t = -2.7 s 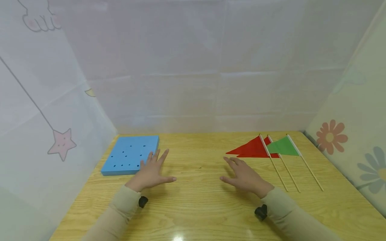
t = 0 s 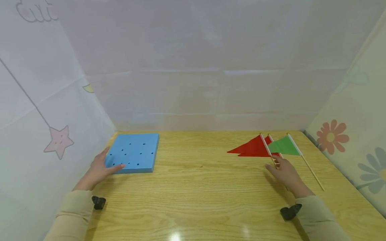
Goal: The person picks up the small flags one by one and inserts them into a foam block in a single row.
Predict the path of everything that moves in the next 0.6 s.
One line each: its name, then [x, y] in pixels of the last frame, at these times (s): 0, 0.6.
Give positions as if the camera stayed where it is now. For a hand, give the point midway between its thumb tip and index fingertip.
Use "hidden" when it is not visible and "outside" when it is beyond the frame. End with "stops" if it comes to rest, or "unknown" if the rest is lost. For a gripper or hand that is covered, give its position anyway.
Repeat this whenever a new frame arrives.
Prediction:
right hand: [273, 161] [282, 164]

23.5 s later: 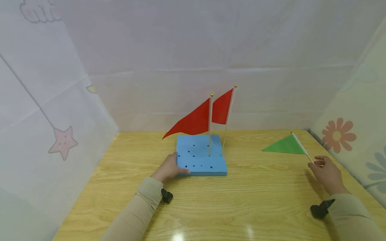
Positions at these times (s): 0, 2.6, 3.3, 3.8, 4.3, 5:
green triangular flag: [288, 146] [289, 129] [287, 116] [272, 112] [244, 122] [213, 128]
right hand: [320, 160] [314, 160] [292, 154] [278, 149] [255, 150] [226, 147]

